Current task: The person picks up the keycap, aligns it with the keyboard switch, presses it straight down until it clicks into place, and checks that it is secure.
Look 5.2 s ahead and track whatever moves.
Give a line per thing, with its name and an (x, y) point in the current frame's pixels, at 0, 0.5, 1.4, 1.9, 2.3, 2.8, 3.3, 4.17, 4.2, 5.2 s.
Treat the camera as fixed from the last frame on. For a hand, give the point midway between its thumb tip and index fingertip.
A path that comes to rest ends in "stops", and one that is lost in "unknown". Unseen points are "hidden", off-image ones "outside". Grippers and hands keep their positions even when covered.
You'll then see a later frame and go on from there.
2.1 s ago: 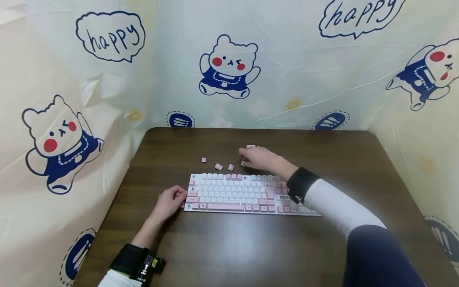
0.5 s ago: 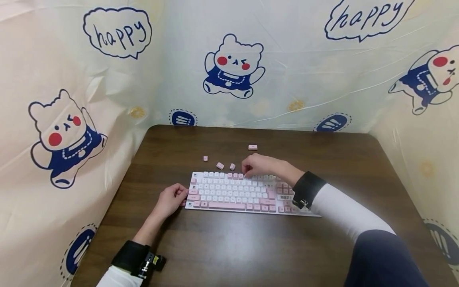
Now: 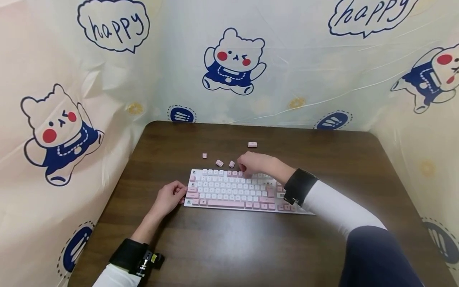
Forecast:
long pink backspace keycap: (252, 144) (252, 144) (252, 144) (252, 144) (252, 144) (251, 144) (254, 148) (266, 167) (267, 167) (269, 179)
right hand: (237, 174) (239, 174) (241, 173) (244, 173) (246, 159) (243, 142) (247, 148) (260, 169) (260, 170) (259, 182)

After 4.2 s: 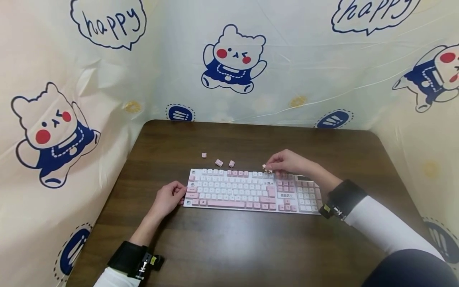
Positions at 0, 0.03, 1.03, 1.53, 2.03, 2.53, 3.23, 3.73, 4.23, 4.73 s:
long pink backspace keycap: (267, 167) (267, 167) (269, 179) stops
right hand: (260, 169) (260, 170) (259, 182) (258, 183) (259, 184) (259, 182) (260, 183) (259, 184) (254, 182) (222, 165)

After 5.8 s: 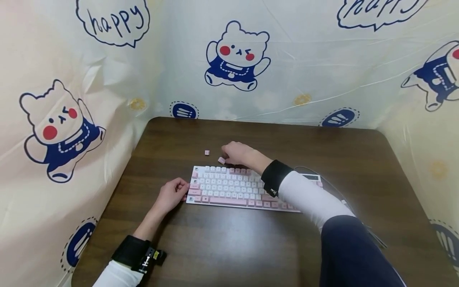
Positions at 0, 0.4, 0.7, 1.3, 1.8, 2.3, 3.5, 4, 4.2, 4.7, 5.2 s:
small square pink keycap: (207, 152) (207, 152) (207, 152) (207, 152) (207, 152) (207, 152) (207, 152) (207, 152) (207, 152) (209, 152) (196, 158)
left hand: (182, 188) (182, 187) (182, 187) (182, 187) (181, 188) (181, 188) (183, 187) (185, 165) (195, 154) (203, 155) (192, 160)
right hand: (218, 160) (225, 162) (229, 162) (238, 162) (231, 161) (253, 163) (317, 187) (319, 192) stops

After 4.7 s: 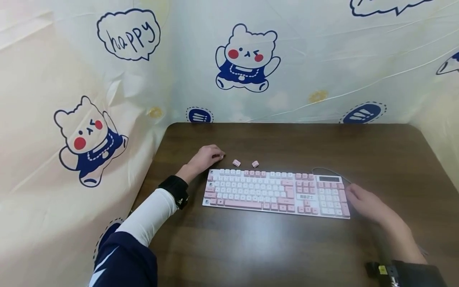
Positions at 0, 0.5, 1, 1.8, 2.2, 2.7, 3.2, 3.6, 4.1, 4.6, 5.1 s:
small square pink keycap: (222, 155) (210, 160) (208, 175) (209, 182) (210, 183) (210, 181) (209, 181) (206, 175) (209, 170) stops
left hand: (216, 157) (205, 162) (202, 177) (202, 183) (203, 184) (203, 182) (202, 181) (199, 174) (203, 169) stops

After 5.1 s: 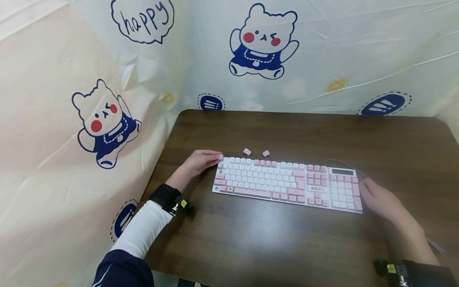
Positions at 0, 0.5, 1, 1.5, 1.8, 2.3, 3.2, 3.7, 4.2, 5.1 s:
wide pink tab keycap: (247, 151) (247, 151) (247, 151) (247, 151) (247, 151) (247, 151) (247, 151) (248, 153) (248, 153) (228, 150)
left hand: (214, 155) (213, 156) (214, 156) (215, 156) (216, 157) (217, 157) (216, 148) (240, 149) (242, 152) (222, 148)

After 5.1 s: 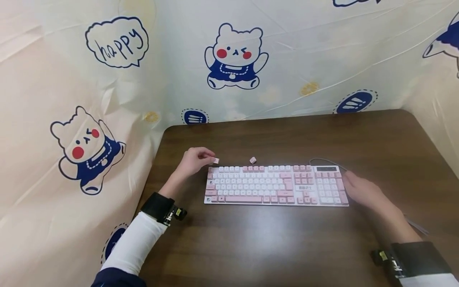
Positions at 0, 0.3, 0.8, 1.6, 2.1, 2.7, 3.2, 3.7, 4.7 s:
wide pink tab keycap: (215, 160) (209, 171) (209, 181) (210, 180) (211, 180) (211, 180) (210, 180) (211, 181) hidden
left hand: (208, 159) (201, 168) (201, 179) (200, 179) (202, 182) (202, 181) (200, 182) (199, 168) (247, 159)

